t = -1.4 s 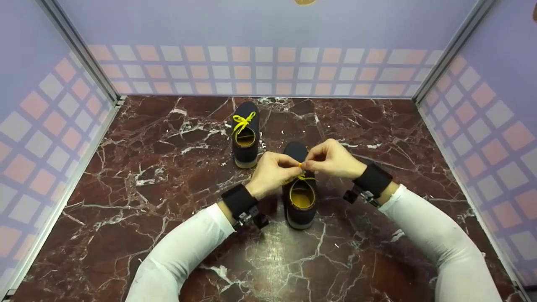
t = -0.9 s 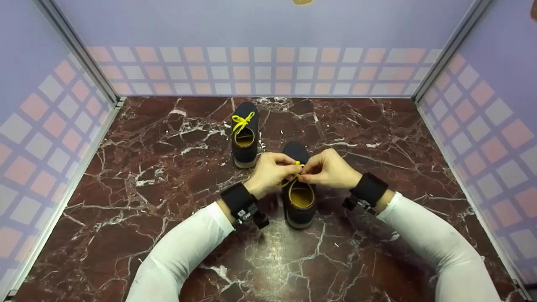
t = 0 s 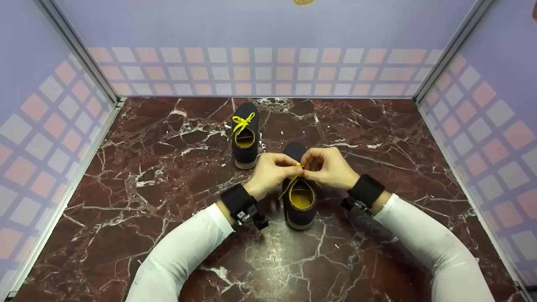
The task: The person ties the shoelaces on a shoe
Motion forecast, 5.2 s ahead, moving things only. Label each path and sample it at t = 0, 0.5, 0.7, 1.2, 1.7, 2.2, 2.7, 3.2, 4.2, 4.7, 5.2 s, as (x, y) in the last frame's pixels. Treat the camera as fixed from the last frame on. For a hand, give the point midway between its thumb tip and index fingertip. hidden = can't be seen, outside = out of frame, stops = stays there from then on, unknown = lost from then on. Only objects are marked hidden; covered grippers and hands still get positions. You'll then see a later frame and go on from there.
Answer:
left hand: (298, 165) (298, 165) (297, 166) (296, 169) (296, 172) (295, 174) (294, 174) (294, 171) (296, 165) (287, 168) (282, 171)
right hand: (298, 167) (296, 168) (298, 170) (301, 170) (301, 173) (301, 170) (301, 169) (296, 162) (303, 166) (312, 167) (313, 173)

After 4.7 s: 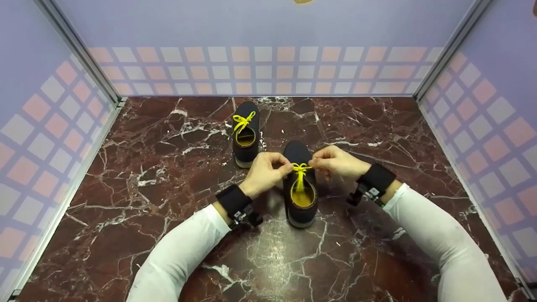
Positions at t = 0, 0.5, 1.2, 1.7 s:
dark sneaker with yellow laces: (300, 185) (300, 183) (298, 180) (290, 153)
left hand: (288, 166) (283, 169) (286, 159) (283, 135)
right hand: (313, 166) (313, 171) (306, 161) (296, 134)

